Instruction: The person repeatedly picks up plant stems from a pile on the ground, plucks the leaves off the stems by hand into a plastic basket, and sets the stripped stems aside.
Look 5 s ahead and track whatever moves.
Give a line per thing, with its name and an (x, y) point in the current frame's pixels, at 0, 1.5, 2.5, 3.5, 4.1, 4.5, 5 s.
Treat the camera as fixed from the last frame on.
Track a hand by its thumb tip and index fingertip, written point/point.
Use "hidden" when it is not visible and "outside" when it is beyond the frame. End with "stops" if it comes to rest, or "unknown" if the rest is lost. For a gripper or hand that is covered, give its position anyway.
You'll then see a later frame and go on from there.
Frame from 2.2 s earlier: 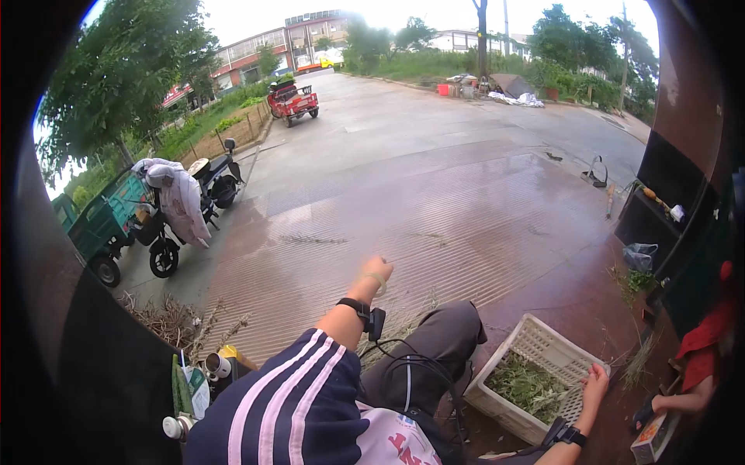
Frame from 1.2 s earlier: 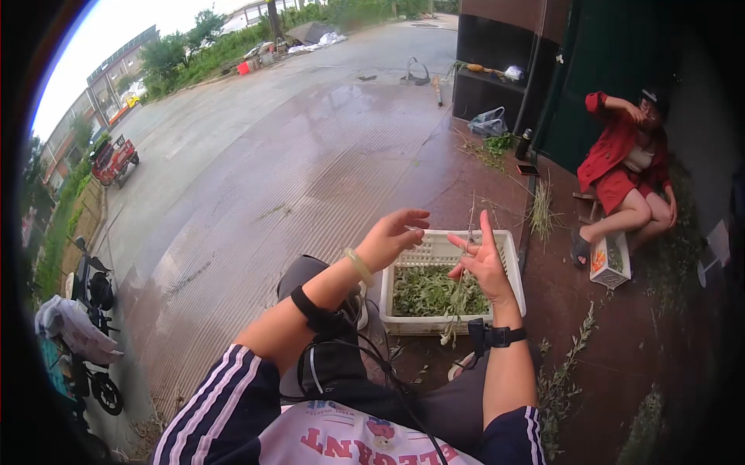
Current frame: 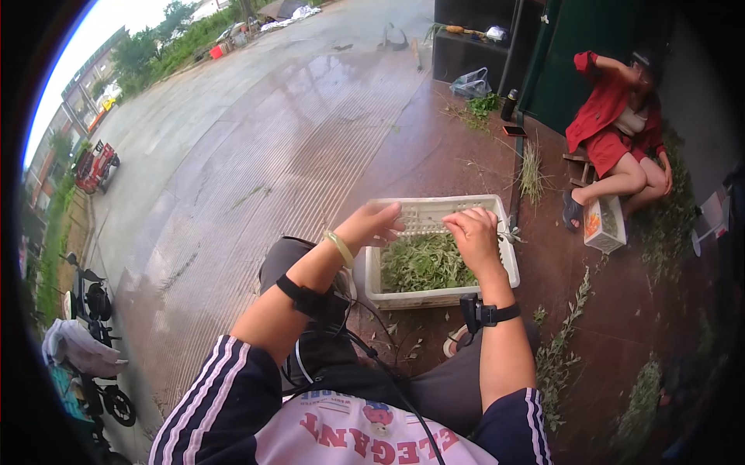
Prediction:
thin leafy plant stem: (448, 223) (444, 205) (455, 203) (447, 207) (423, 197) (424, 197) (417, 193)
left hand: (397, 203)/(401, 214) (436, 200)/(435, 206) (423, 196)/(412, 176) (430, 200)/(435, 202) (424, 187)/(429, 184) (421, 184)/(424, 180) (413, 176)/(414, 171)
right hand: (450, 224)/(449, 222) (447, 209)/(448, 209) (457, 208)/(458, 203) (457, 205)/(453, 200) (422, 220)/(420, 213) (443, 202)/(438, 204) (429, 227)/(430, 227)

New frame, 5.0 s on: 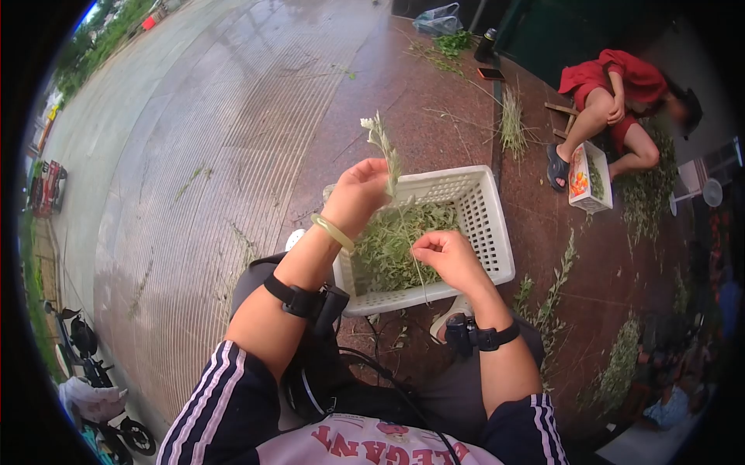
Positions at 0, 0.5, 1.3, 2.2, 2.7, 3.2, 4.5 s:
thin leafy plant stem: (398, 200) (405, 199) (398, 181) (401, 180) (451, 207) (462, 203) (436, 203)
left hand: (392, 178)/(392, 169) (402, 185)/(400, 176) (399, 180)/(395, 176) (408, 189)/(408, 195) (430, 236)/(426, 234) (419, 211)/(416, 180) (424, 224)/(421, 219)
right hand: (417, 245)/(417, 241) (420, 241)/(422, 234) (424, 242)/(429, 236) (434, 237)/(436, 224) (452, 212)/(452, 219) (463, 208)/(466, 214) (433, 211)/(432, 208)

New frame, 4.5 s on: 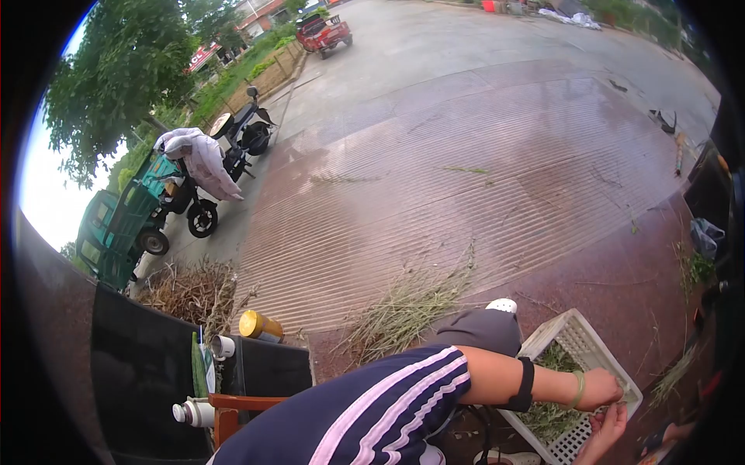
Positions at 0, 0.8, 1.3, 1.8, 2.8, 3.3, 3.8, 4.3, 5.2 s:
thin leafy plant stem: (620, 399) (643, 423) (617, 401) (630, 373) (619, 395) (625, 378) (616, 396) (613, 397) (626, 403)
left hand: (604, 404)/(605, 399) (579, 395)/(579, 394) (610, 401)/(609, 398) (629, 373)/(624, 376) (615, 394)/(609, 398) (622, 378)/(618, 382) (615, 393)/(613, 395) (632, 372)/(628, 380) (620, 397)/(616, 403)
right hand: (616, 402)/(614, 398) (637, 418)/(634, 418) (607, 405)/(611, 406) (585, 412)/(589, 411) (613, 404)/(612, 402) (594, 410)/(596, 411) (619, 404)/(621, 399) (607, 405)/(612, 401) (628, 412)/(629, 410)

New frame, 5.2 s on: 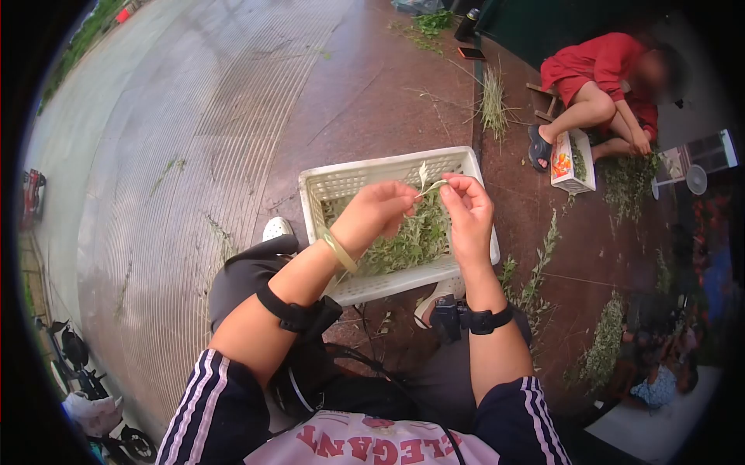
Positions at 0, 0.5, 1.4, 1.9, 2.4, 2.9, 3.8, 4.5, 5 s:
thin leafy plant stem: (427, 186) (430, 194) (428, 195) (426, 199) (418, 192) (415, 211) (407, 250) hidden hidden
left hand: (408, 192)/(415, 199) (414, 209)/(410, 211) (411, 195)/(410, 200) (410, 196)/(410, 201) (405, 195)/(404, 201) (412, 199)/(409, 206) (399, 253)/(400, 257) (71, 321)/(70, 302) (169, 300)/(163, 289)
right hand: (445, 188)/(446, 184) (425, 199)/(428, 199) (426, 199)/(422, 193) (424, 202)/(429, 198) (435, 196)/(436, 181) (461, 181)/(461, 182) (417, 252)/(423, 248) (637, 286)/(638, 255) (535, 392)/(532, 390)

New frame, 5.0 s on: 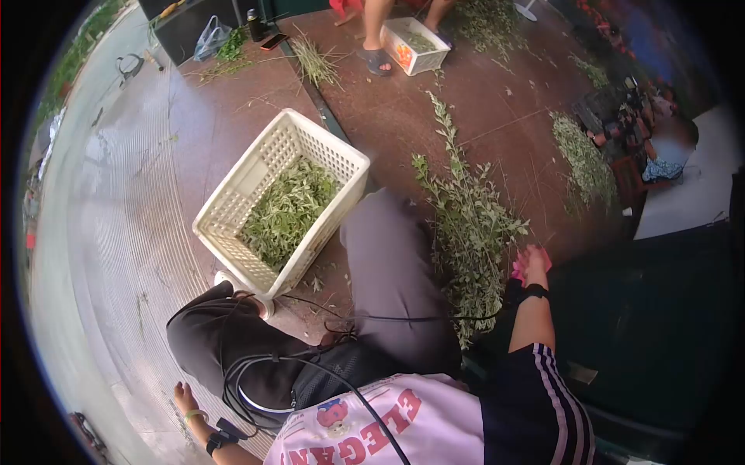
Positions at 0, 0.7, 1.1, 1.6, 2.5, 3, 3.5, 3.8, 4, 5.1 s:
bunch of long leafy plant stems: hidden (480, 232) (502, 237) (565, 171) outside outside outside outside outside (180, 184)
left hand: (186, 383)/(180, 380) (133, 338)/(132, 338) (131, 323)/(130, 321) (131, 263)/(131, 251) (253, 267)/(283, 219) (153, 316)/(188, 300) (156, 317)/(168, 285) (145, 289)/(126, 254) (141, 249)/(132, 212) (168, 186)/(169, 190)
right hand: (527, 244)/(525, 244) (480, 259)/(485, 262) (504, 262)/(505, 259) (562, 218)/(560, 215) outside (200, 36)/(197, 19) (111, 114)/(121, 101) (119, 108)/(124, 93) (119, 113)/(122, 107) (203, 193)/(219, 198)

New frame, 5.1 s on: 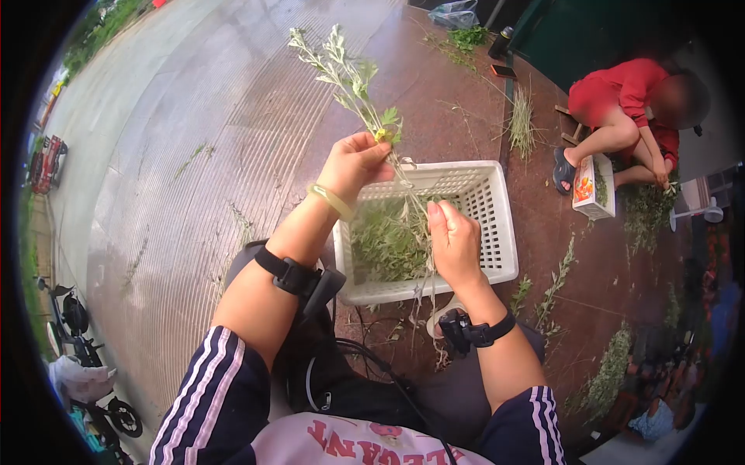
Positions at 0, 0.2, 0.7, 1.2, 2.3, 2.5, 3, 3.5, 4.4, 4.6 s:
bunch of long leafy plant stems: (384, 142) (383, 133) (371, 129) (365, 126) (404, 143) (425, 159) (415, 151) (419, 153) (510, 159) (462, 151)
left hand: (387, 144)/(385, 149) (383, 134)/(381, 139) (372, 127)/(372, 131) (366, 120)/(367, 122) (403, 144)/(411, 140) (423, 161)/(433, 158) (412, 150)/(422, 148) (417, 152)/(422, 150) (411, 144)/(413, 145) (420, 148)/(419, 145)
right hand: (431, 207)/(435, 224) (448, 197)/(448, 215) (440, 222)/(441, 216) (443, 239)/(446, 239) (446, 213)/(443, 198) (435, 215)/(430, 205) (417, 228)/(414, 223) (426, 253)/(422, 242) (489, 190)/(485, 194) (462, 202)/(456, 201)

